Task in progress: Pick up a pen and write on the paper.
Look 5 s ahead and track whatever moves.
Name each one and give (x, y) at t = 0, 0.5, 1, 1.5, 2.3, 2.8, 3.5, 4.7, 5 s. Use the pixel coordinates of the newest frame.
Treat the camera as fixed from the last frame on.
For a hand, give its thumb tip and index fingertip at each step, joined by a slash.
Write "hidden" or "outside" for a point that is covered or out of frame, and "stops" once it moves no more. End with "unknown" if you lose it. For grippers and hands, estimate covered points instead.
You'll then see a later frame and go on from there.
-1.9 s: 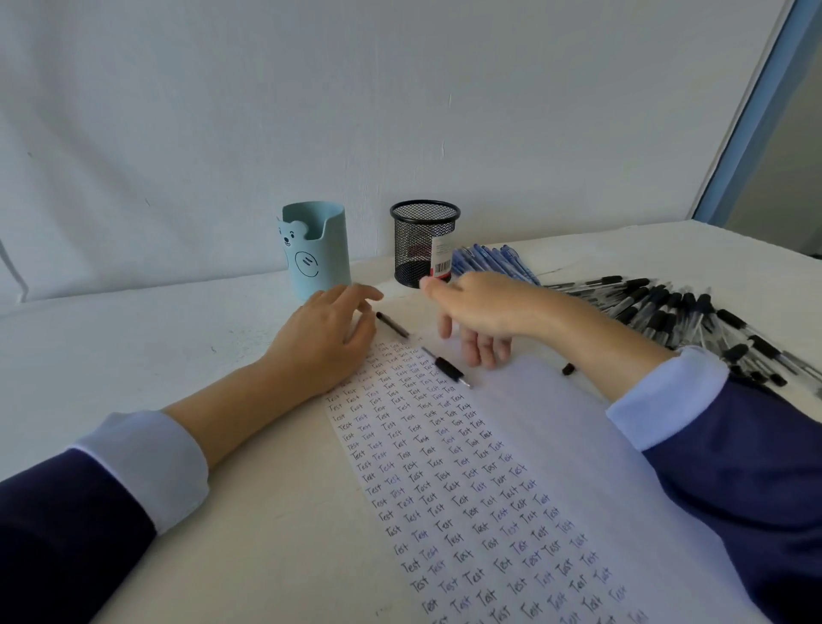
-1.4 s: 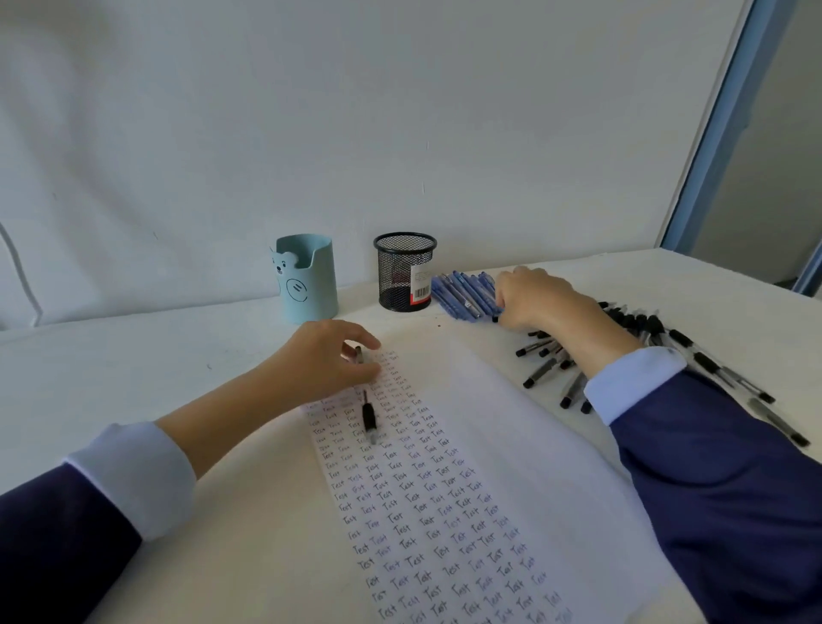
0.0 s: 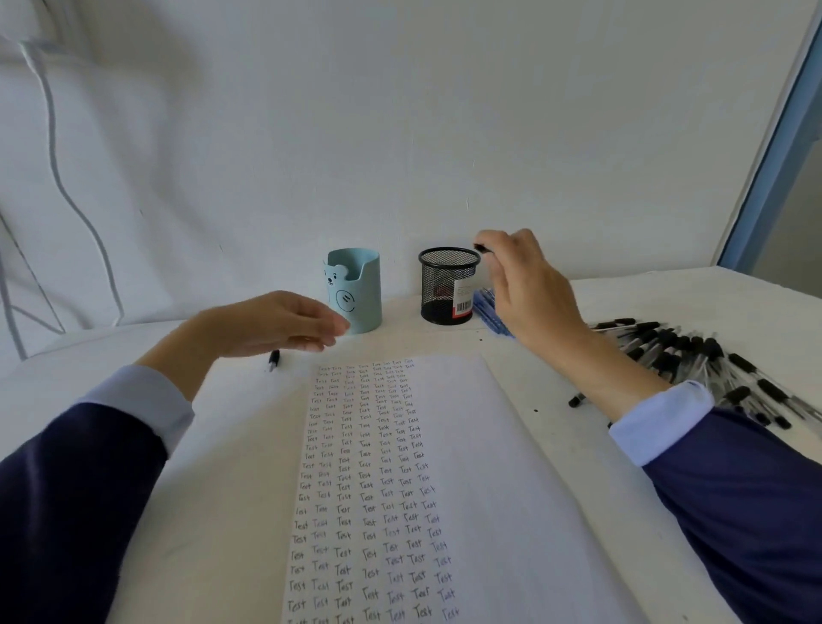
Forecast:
clear pen with black grip: (495, 255) (517, 267) (522, 262) (482, 317) (476, 320) (479, 319) (479, 319) (467, 337) (461, 348)
white paper sheet with handwriting: (430, 476) (474, 468) (522, 483) (515, 470) (491, 453) stops
left hand: (341, 332)/(349, 333) (440, 385)/(444, 349) (456, 362)/(436, 334) (417, 355)/(414, 333) stops
right hand: (489, 256)/(480, 242) (496, 213)/(484, 231) (528, 209)/(488, 213) (445, 321)/(443, 324) (435, 344)/(454, 356) (440, 343)/(455, 356) (444, 341)/(461, 353) (445, 313)/(445, 340) (440, 350)/(475, 357)

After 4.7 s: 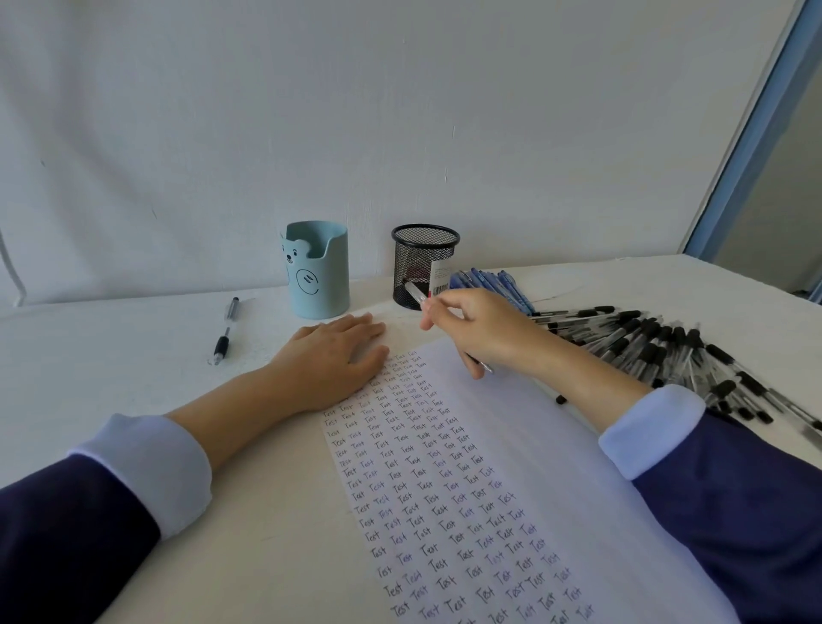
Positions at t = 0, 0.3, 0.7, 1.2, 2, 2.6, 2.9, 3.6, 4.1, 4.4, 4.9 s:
clear pen with black grip: (447, 325) (439, 338) (422, 355) (407, 363) (190, 277) (223, 325) (221, 324) (219, 325) (209, 324) stops
clear pen with black grip: hidden hidden hidden (563, 315) (469, 298) (446, 286) (448, 286) (466, 295) (466, 309) (455, 311) (456, 312)
left hand: (388, 347)/(387, 320) (387, 347)/(388, 319) (419, 368)/(443, 345) (420, 366)/(433, 359) (189, 292)/(188, 272) (240, 316)/(210, 325) (244, 308)/(210, 325) (238, 305)/(220, 326) (340, 283)/(318, 301) (395, 361)/(400, 344) (386, 357)/(401, 341)
right hand: (422, 298)/(421, 328) (416, 339)/(454, 347) (537, 308)/(523, 312) (548, 297)/(529, 294) (411, 323)/(423, 300) (416, 267)/(430, 284) (417, 271)/(434, 285) (427, 285)/(410, 308) (412, 329)/(431, 351) (409, 340)/(431, 355) (406, 342)/(431, 355)

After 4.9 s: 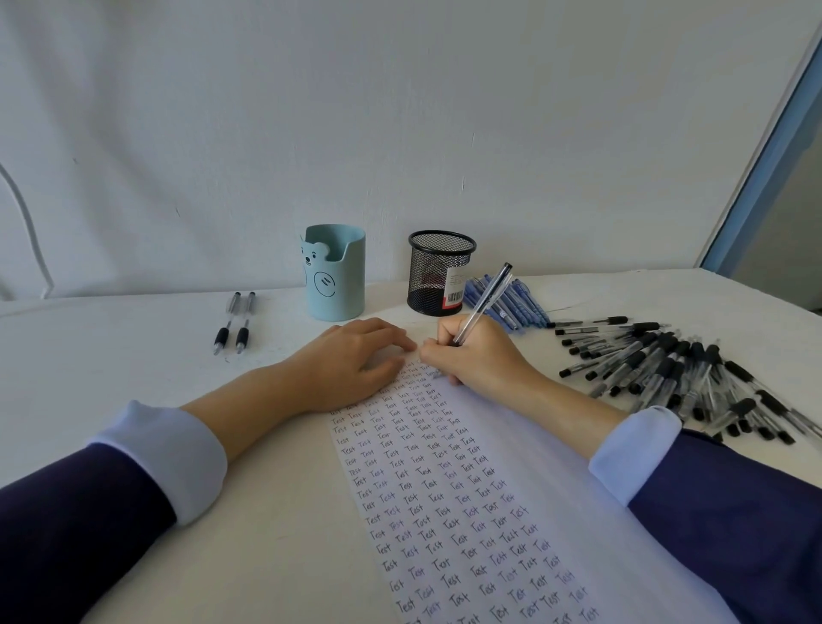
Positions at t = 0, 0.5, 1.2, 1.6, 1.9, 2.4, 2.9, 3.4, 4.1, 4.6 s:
clear pen with black grip: (473, 319) (484, 316) (478, 319) (480, 320) (479, 319) (477, 309) (448, 359) (465, 359) (308, 255) (203, 322)
clear pen with black grip: (592, 323) (592, 323) (592, 323) (592, 323) (592, 323) (592, 323) (592, 323) (594, 323) (518, 278) (467, 327)
left hand: (401, 361)/(415, 346) (392, 365)/(407, 335) (390, 362)/(405, 332) (391, 363)/(404, 333) (391, 362)/(406, 333) (391, 364)/(406, 334) (391, 360)/(403, 332) (433, 377)/(437, 352) (303, 209)/(296, 210) (218, 294)/(201, 304)
right hand: (421, 347)/(446, 361) (435, 342)/(459, 357) (429, 347)/(453, 360) (432, 346)/(455, 361) (433, 348)/(458, 362) (451, 285)/(451, 317) (440, 358)/(421, 345) (587, 318)/(568, 319) (505, 263)/(493, 259) (417, 338)/(444, 320)

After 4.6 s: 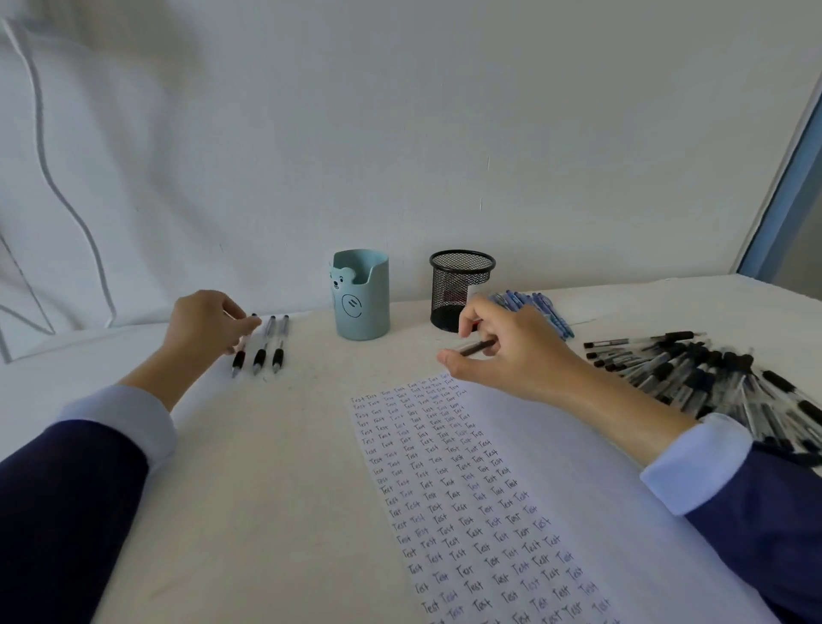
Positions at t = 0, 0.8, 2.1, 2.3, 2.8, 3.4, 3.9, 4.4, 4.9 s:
clear pen with black grip: (244, 345) (263, 345) stops
clear pen with black grip: (485, 344) (527, 325) (497, 339) (496, 338) (499, 337) (500, 333) (500, 320) (484, 349) (489, 378)
clear pen with black grip: (643, 340) (643, 340) (643, 340) (643, 340) (643, 340) (643, 340) (643, 340) (643, 340) (609, 321)
left hand: (256, 318)/(241, 328) (393, 324)/(389, 327) (429, 378)/(440, 368) (428, 377)/(440, 369) (429, 376)/(440, 368) (429, 376)/(441, 368) (429, 377)/(441, 367) (416, 365)/(425, 361) (450, 357)/(458, 346)
right hand: (439, 355)/(464, 337) (475, 330)/(467, 343) (447, 371)/(478, 381) (450, 372)/(481, 383) (452, 370)/(484, 380) (456, 371)/(486, 381) (477, 299)/(474, 318) (470, 352)/(456, 352) (607, 324)/(586, 321)

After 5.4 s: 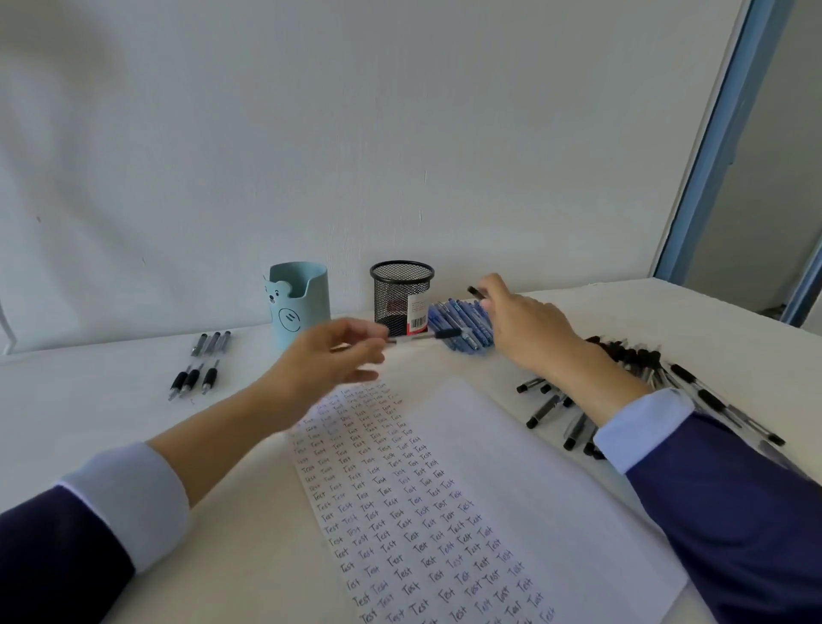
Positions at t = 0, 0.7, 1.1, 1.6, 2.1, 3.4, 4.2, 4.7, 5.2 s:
clear pen with black grip: (414, 337) (152, 359) (172, 368) (179, 368) stops
clear pen with black grip: (503, 309) (409, 331) (441, 323) (446, 344) (432, 346) (432, 348) (443, 329) (426, 347) (433, 378)
left hand: (380, 350)/(386, 339) (165, 321)/(161, 328) (192, 337)/(183, 343) (199, 299)/(190, 305) (375, 390)/(382, 372) (374, 388)/(386, 372) (377, 388)/(388, 370) (355, 371)/(366, 363) (385, 373)/(389, 344)
right hand: (492, 304)/(486, 292) (378, 312)/(386, 347) (435, 296)/(391, 332) (397, 351)/(396, 361) (393, 370)/(414, 385) (395, 376)/(418, 386) (401, 331)/(414, 362) (416, 343)/(400, 330) (485, 333)/(489, 351)

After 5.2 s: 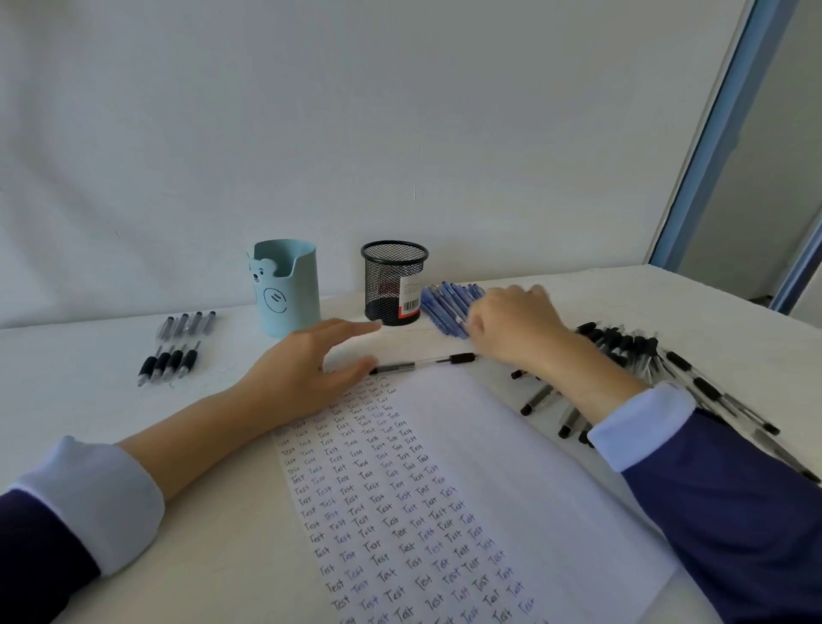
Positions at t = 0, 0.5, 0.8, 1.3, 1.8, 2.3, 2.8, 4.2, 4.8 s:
clear pen with black grip: (425, 363) (425, 362) (379, 328) (148, 326) (135, 351) stops
clear pen with black grip: hidden (532, 334) (500, 303) (403, 343) (414, 352) (437, 307) (436, 335) stops
left hand: (375, 357)/(380, 327) (372, 364)/(372, 360) (325, 303)/(329, 309) (165, 264)/(160, 277) (149, 324)/(154, 310) (178, 264)/(195, 256) (354, 373)/(371, 358) stops
right hand: (480, 317)/(483, 335) (519, 323)/(501, 324) (455, 292)/(454, 290) (384, 343)/(357, 331) (360, 363)/(374, 334) (421, 285)/(381, 304) (378, 357)/(409, 371) (391, 359)/(416, 370) (395, 354)/(418, 368)

